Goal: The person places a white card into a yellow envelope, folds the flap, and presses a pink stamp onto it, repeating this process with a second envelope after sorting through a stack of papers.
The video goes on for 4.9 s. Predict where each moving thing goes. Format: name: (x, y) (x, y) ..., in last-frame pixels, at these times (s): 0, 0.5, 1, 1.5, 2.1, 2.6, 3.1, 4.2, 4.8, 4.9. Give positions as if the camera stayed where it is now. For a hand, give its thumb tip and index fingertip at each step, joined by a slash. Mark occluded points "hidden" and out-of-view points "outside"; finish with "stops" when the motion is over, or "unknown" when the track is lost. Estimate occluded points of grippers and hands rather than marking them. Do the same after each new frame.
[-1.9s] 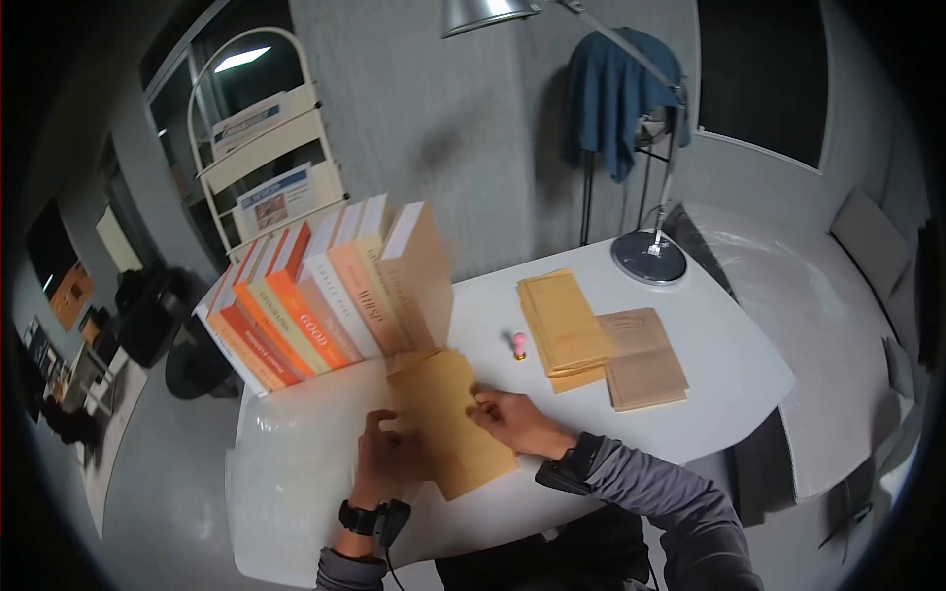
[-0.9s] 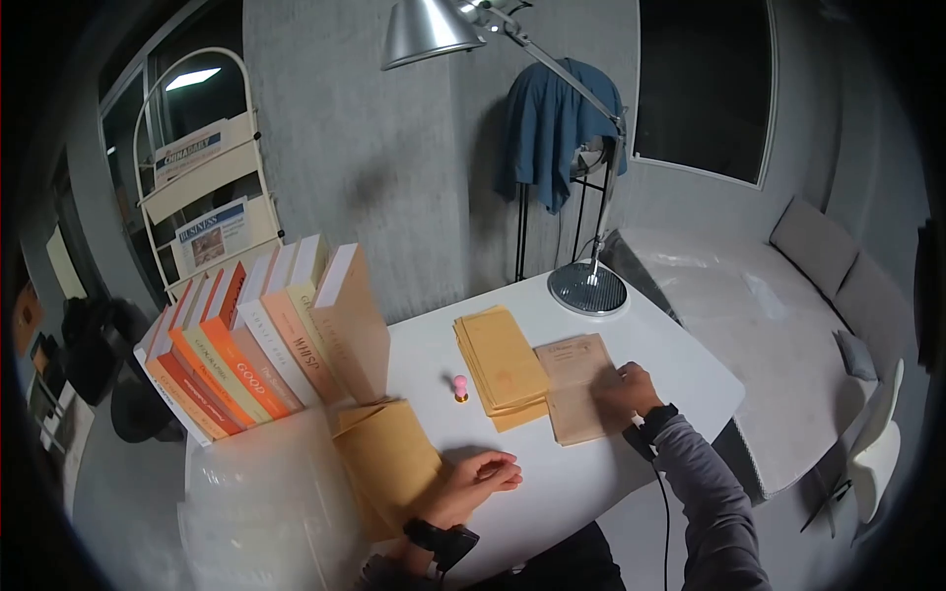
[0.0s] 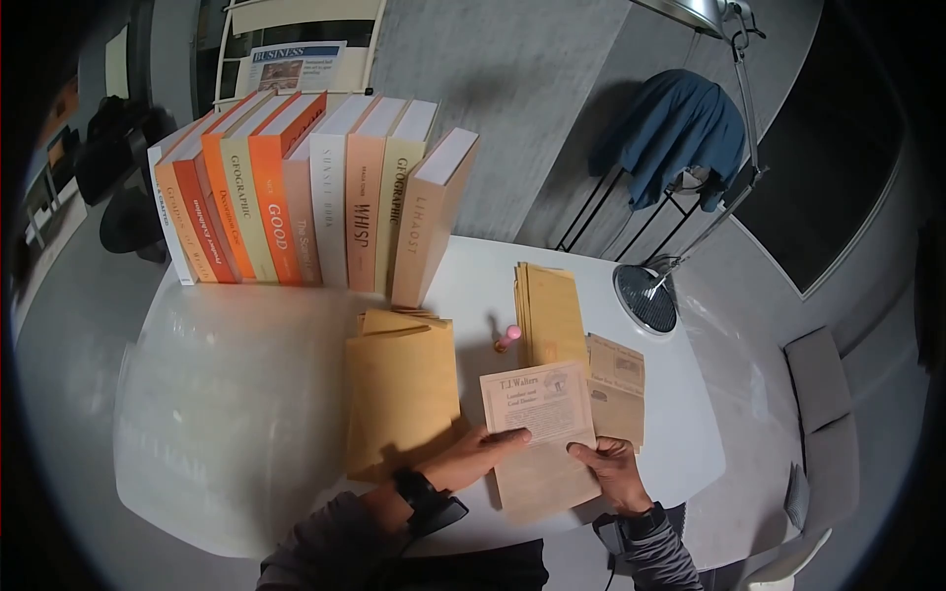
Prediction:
tan printed paper with white back: (540, 440) (548, 434) (547, 430) (541, 435) (538, 433) (544, 430) (565, 431) (561, 453) (574, 423) (623, 374)
tan printed sheet: (618, 389) (618, 389) (618, 389) (618, 389) (652, 374) (610, 436) hidden hidden hidden hidden
left hand: (528, 439)/(533, 427) (525, 436)/(531, 437) (520, 422)/(530, 428) (521, 428)/(529, 427) (517, 424)/(528, 424) (513, 419)/(521, 417) (523, 430)/(527, 415) (520, 436)/(514, 396) (516, 426)/(512, 391) (521, 428)/(522, 394)
right hand: (577, 450)/(572, 445) (583, 458)/(573, 445) (595, 440)/(584, 440) (626, 405)/(643, 397) (661, 396)/(655, 403) (595, 446)/(576, 448) (590, 437)/(588, 421) (604, 430)/(593, 418) (587, 415)/(578, 405) (621, 386)/(610, 377)

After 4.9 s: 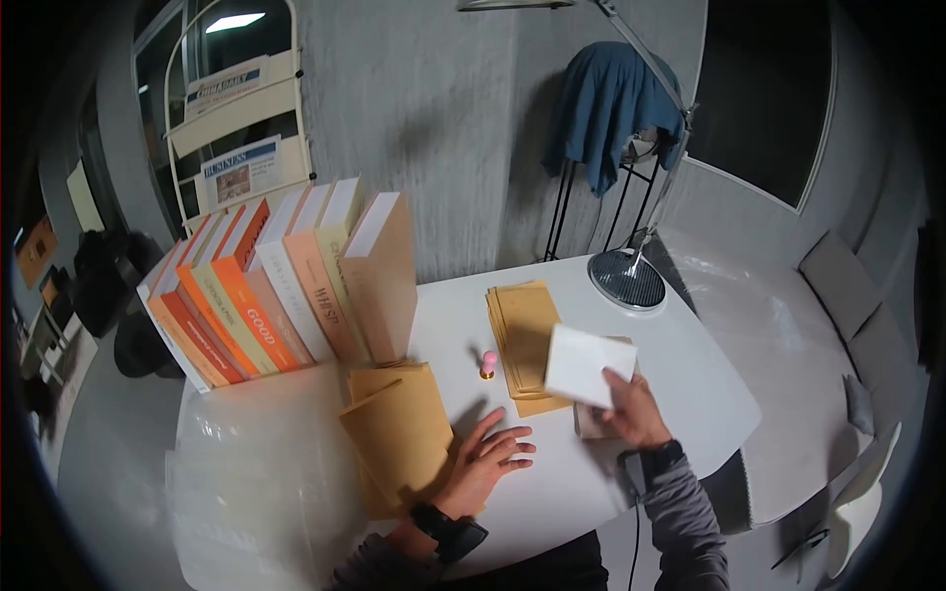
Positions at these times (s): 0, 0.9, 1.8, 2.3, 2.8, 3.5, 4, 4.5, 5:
tan printed paper with white back: (590, 366) (608, 330) (611, 330) (629, 324) (622, 323) (601, 331) (565, 368) (545, 384) (540, 393)
yellow envelope: (526, 335) (526, 335) (537, 329) (567, 347) (518, 447) (501, 460) (463, 424) (448, 423) (444, 422)
left hand: (511, 443)/(508, 412) (542, 416)/(536, 403) (573, 360)/(531, 310) (585, 376)/(572, 326) (496, 501)/(516, 427) (520, 486)/(530, 409) (502, 451)/(490, 367) (490, 447)/(486, 364) (489, 451)/(492, 372)
right hand: (606, 376)/(596, 370) (622, 345)/(611, 336) (622, 344)/(612, 335) (638, 342)/(629, 334) (635, 339)/(623, 331) (619, 344)/(605, 339) (589, 365)/(577, 360) (571, 382)/(559, 379) (561, 392)/(548, 392)

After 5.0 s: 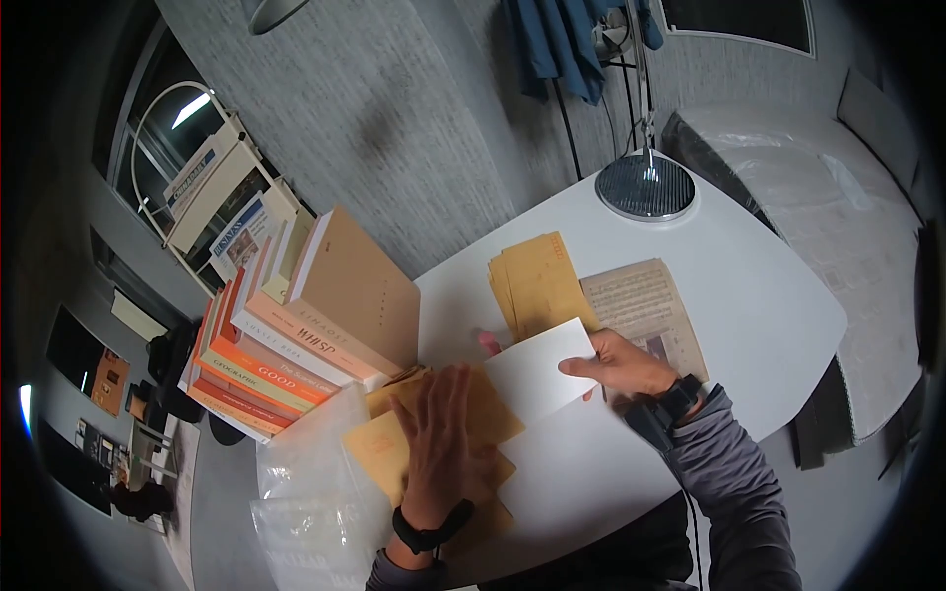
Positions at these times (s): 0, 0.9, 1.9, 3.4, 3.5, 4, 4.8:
tan printed paper with white back: (540, 371) (529, 389) hidden hidden hidden hidden hidden
yellow envelope: (436, 428) (459, 434) (509, 429) (536, 456) (533, 445) (523, 449) (525, 443)
left hand: (491, 450)/(458, 370) (510, 448)/(473, 373) (510, 450)/(450, 378) (504, 427)/(500, 407) (513, 434)/(510, 412) (511, 439)/(507, 419) (508, 432)/(497, 427)
right hand: (561, 366)/(553, 365) (542, 384)/(535, 378) (544, 389)/(551, 392) (547, 379)/(542, 374) (550, 368)/(547, 364) (553, 324)/(550, 316) (467, 361)/(475, 352)

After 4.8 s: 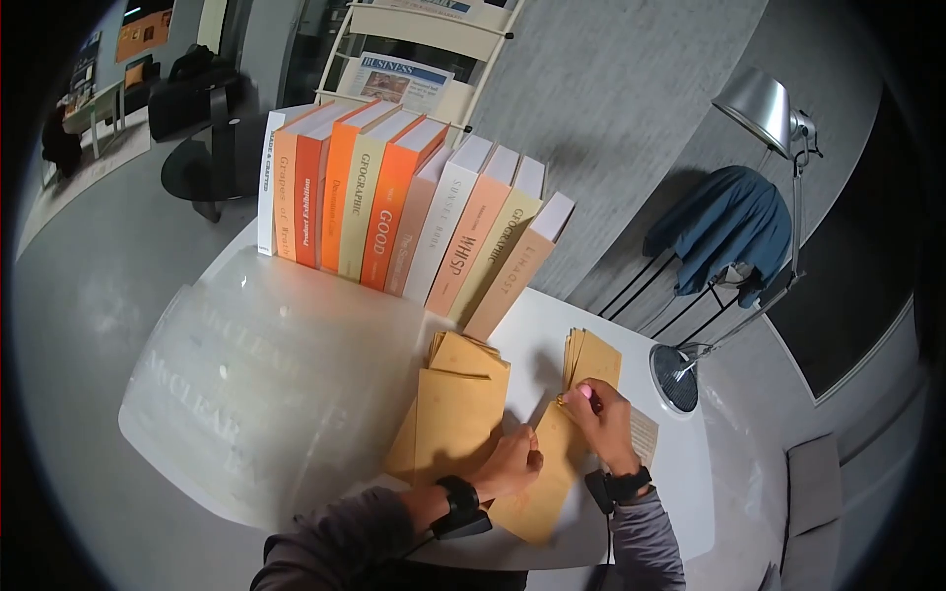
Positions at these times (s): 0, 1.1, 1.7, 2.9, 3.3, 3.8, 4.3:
pink stamp: (578, 394) (552, 378) stops
yellow envelope: (544, 471) (541, 473) (559, 462) (454, 448) (452, 446) (452, 427) (453, 411)
left hand: (537, 455)/(530, 446) (538, 459)/(535, 453) (561, 447)/(552, 448) (424, 422)/(420, 400) (417, 416)/(417, 398) (424, 387)/(422, 365) (437, 396)/(439, 369)
right hand: (577, 392)/(580, 390) (551, 385)/(557, 379) (615, 448)/(600, 449) (507, 519)/(498, 526) (488, 528)/(482, 532) (498, 506)/(486, 506) (512, 469)/(504, 464)

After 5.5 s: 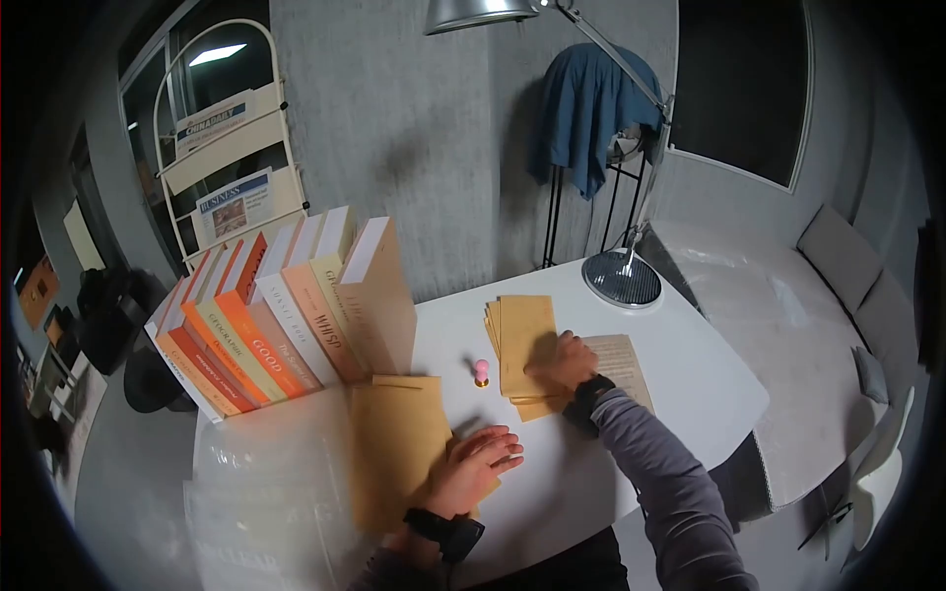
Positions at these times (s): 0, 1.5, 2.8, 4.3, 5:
yellow envelope: (528, 344) (568, 453) (517, 370) stops
sheet music pages with photo: (619, 371) (619, 371) (619, 371) (534, 424) (538, 446)
left hand: (497, 443)/(504, 432) (516, 462)/(513, 422) (508, 446)/(513, 435) (495, 437)/(503, 428) (490, 436)/(499, 433)
right hand: (527, 368)/(567, 345) (604, 453)/(595, 413) (621, 399)/(641, 370) (600, 399)/(595, 401) (597, 414)/(596, 418)

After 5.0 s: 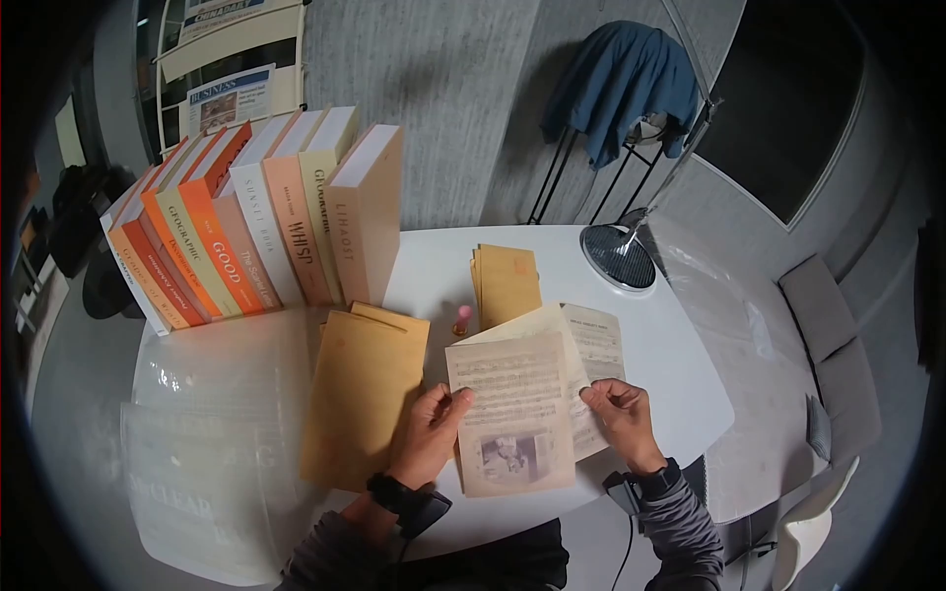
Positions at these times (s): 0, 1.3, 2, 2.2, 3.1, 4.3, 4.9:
cream sheet music page: (596, 344) (596, 344) (594, 360) (605, 360) (555, 381) (493, 337) hidden
left hand: (467, 396)/(475, 394) (464, 392)/(471, 382) (465, 392)/(473, 385) (464, 392)/(473, 386) (461, 391)/(470, 381) (485, 418)/(485, 394) (480, 415)/(485, 393)
right hand: (586, 393)/(582, 397) (597, 372)/(632, 344) (610, 355)/(619, 359) (624, 354)/(625, 360) (584, 378)/(584, 380) (543, 409)/(533, 393) (551, 406)/(543, 391)

